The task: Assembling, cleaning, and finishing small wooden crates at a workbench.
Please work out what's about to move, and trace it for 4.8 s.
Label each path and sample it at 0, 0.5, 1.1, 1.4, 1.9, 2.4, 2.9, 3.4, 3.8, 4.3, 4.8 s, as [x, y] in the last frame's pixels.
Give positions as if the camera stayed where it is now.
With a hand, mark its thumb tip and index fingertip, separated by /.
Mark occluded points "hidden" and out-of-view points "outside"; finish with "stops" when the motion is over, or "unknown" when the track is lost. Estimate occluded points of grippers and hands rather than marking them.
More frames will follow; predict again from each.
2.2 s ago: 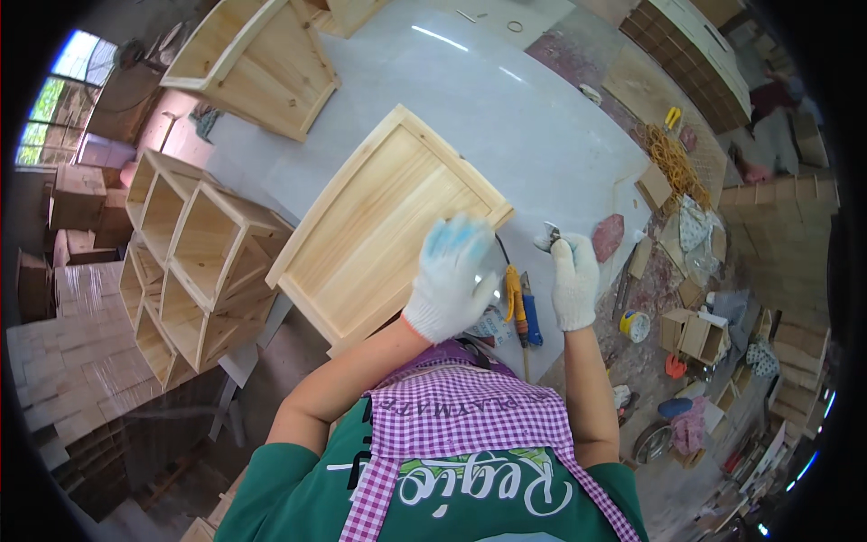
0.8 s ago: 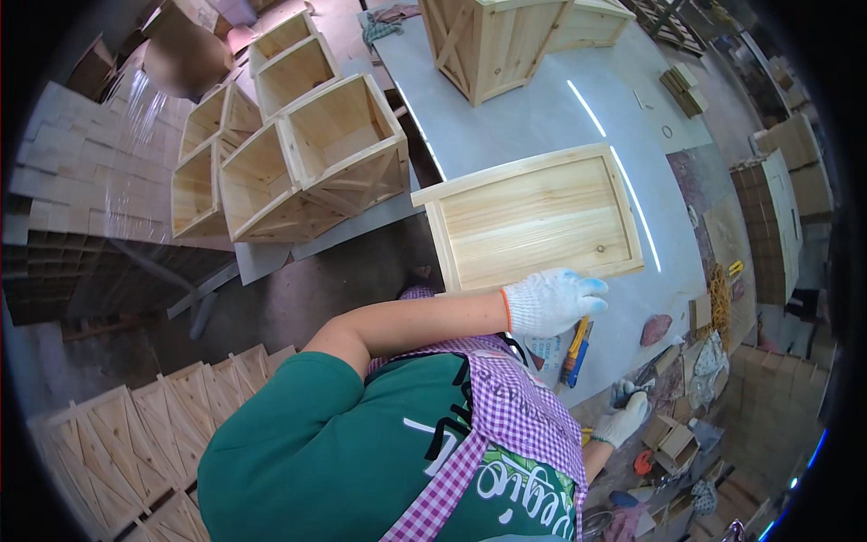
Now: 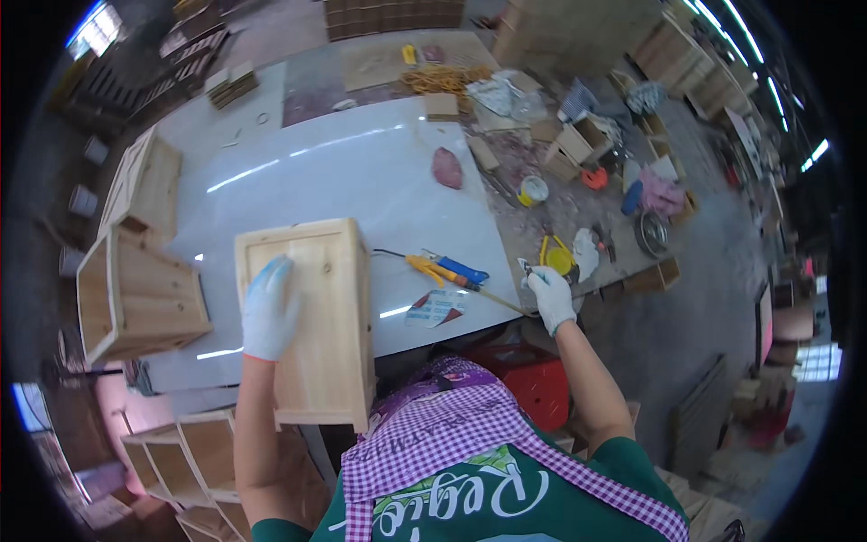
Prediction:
wooden crate with short legs: [309, 322] [306, 336] [309, 332] [296, 350] [267, 343] [263, 335] [289, 329] [285, 328] [281, 329] [275, 327] [254, 341]
red sandpaper with printed backing: [447, 168] [447, 168] [447, 168] [447, 168] [458, 179] [421, 232] [325, 369] [401, 287] [406, 296] [364, 371] [353, 359]
small metal putty scraper: [528, 271] [544, 196] [516, 194] [516, 194] hidden hidden hidden hidden hidden hidden hidden
left hand: [294, 296]/[287, 265] [305, 266]/[290, 223] [294, 292]/[260, 277] [255, 343]/[216, 335] [168, 341]/[168, 357] [184, 353]/[191, 366] [208, 346]/[208, 361] [206, 344]/[206, 358] [203, 346]/[203, 361] [197, 343]/[190, 358] [181, 350]/[179, 357]
right hand: [531, 278]/[527, 275] [546, 199]/[547, 195] [483, 205]/[483, 189] [455, 189]/[469, 187] [461, 191]/[460, 179] [427, 238]/[420, 226] [362, 353]/[335, 349] [422, 303]/[405, 285] [414, 307]/[401, 292] [382, 362]/[367, 355] [360, 349]/[348, 334]

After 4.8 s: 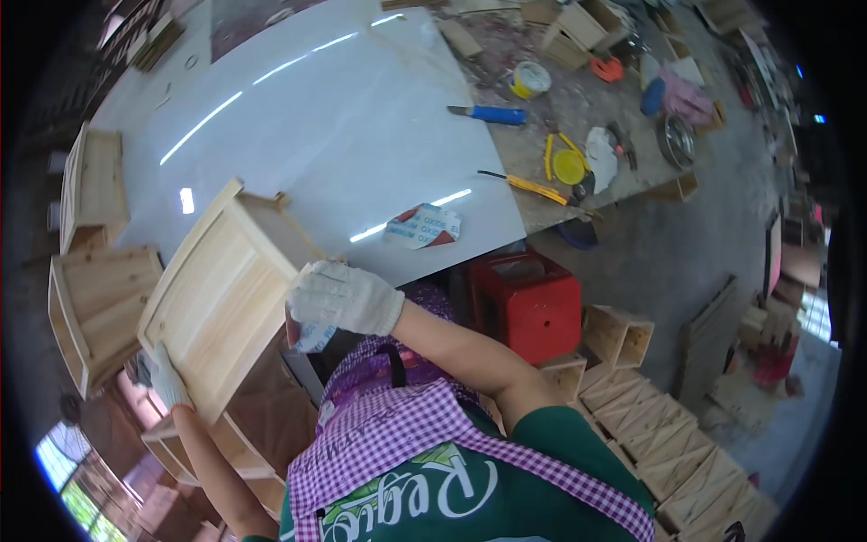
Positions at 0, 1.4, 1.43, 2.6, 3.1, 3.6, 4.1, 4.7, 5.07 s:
wooden crate with short legs: [230, 298] [230, 297] [231, 296] [260, 329] [265, 332] [265, 321] [256, 302] [249, 295] [242, 290]
red sandpaper with printed backing: [309, 329] [334, 268] [338, 255] [348, 232] [292, 250] [298, 211] [264, 190] [295, 156] [244, 135]
left hand: [156, 340]/[160, 343] [154, 339]/[164, 345] [153, 340]/[163, 345] [162, 355]/[171, 368] [165, 358]/[175, 371] [163, 352]/[173, 366] [165, 343]/[176, 359] [165, 337]/[177, 355] [168, 332]/[181, 352]
right hand: [321, 308]/[303, 295] [354, 245]/[332, 231] [357, 237]/[337, 226] [354, 241]/[345, 236] [294, 217]/[260, 203] [298, 200]/[268, 199] [268, 170]/[259, 170] [272, 142]/[292, 144] [227, 141]/[245, 132]

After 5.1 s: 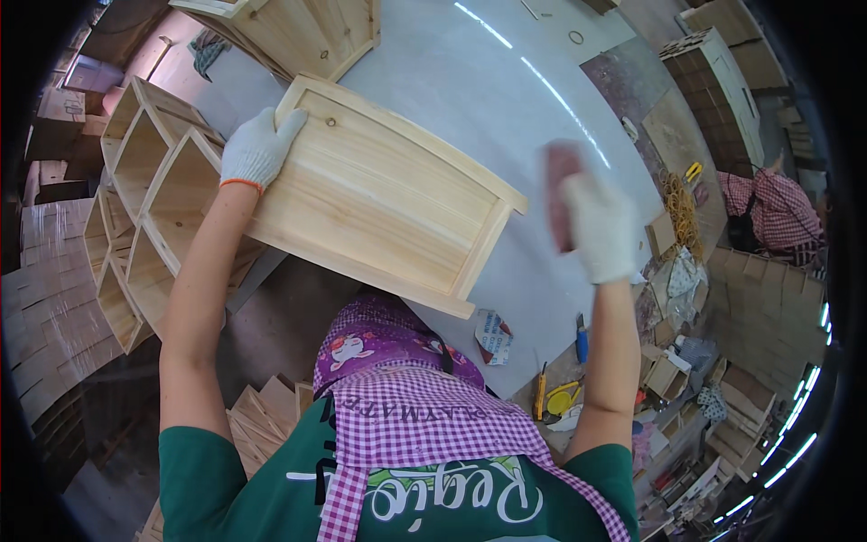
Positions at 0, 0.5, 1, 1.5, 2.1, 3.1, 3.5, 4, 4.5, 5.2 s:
wooden crate with short legs: [382, 194] [381, 189] [378, 189] [375, 190] [379, 197] [368, 195] [356, 192] [355, 203] [389, 210] [402, 210]
red sandpaper with printed backing: [561, 194] [635, 172] [618, 130] [494, 207] [570, 205] [533, 265] stops
small metal putty scraper: hidden hidden hidden hidden hidden hidden hidden [608, 322] [609, 322] [569, 294]
right hand: [566, 195]/[567, 199] [616, 177]/[604, 173] [610, 172]/[606, 140] [553, 221]/[541, 187] [576, 231]/[570, 202] [596, 360]/[603, 357] [600, 345]/[606, 340] [593, 316]/[597, 325] [593, 326]/[596, 316] [531, 288]/[541, 273]

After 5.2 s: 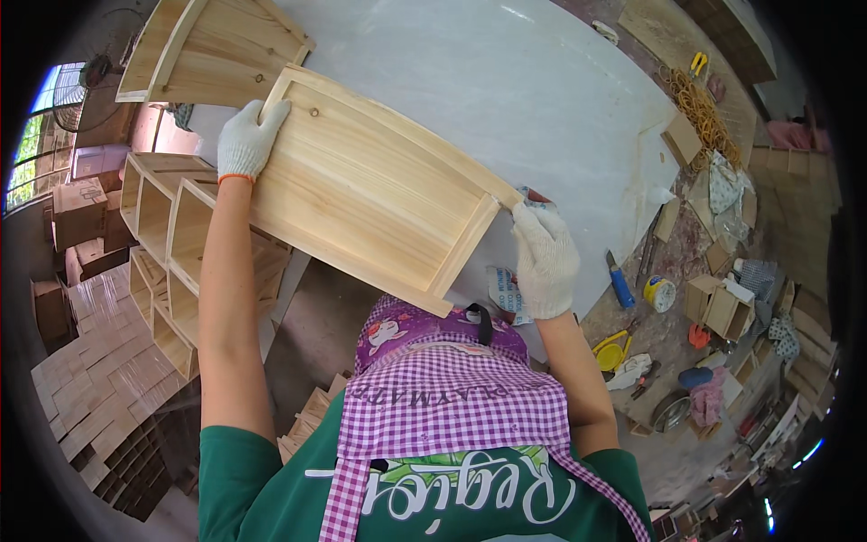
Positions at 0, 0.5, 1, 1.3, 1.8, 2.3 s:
small metal putty scraper: [578, 229] [495, 205] [498, 201] [495, 212] [489, 213] [498, 221]
right hand: [517, 231]/[519, 211] [516, 231]/[510, 213] [516, 228]/[513, 203] [512, 237]/[508, 213] [514, 233]/[506, 210] [509, 243]/[506, 224]

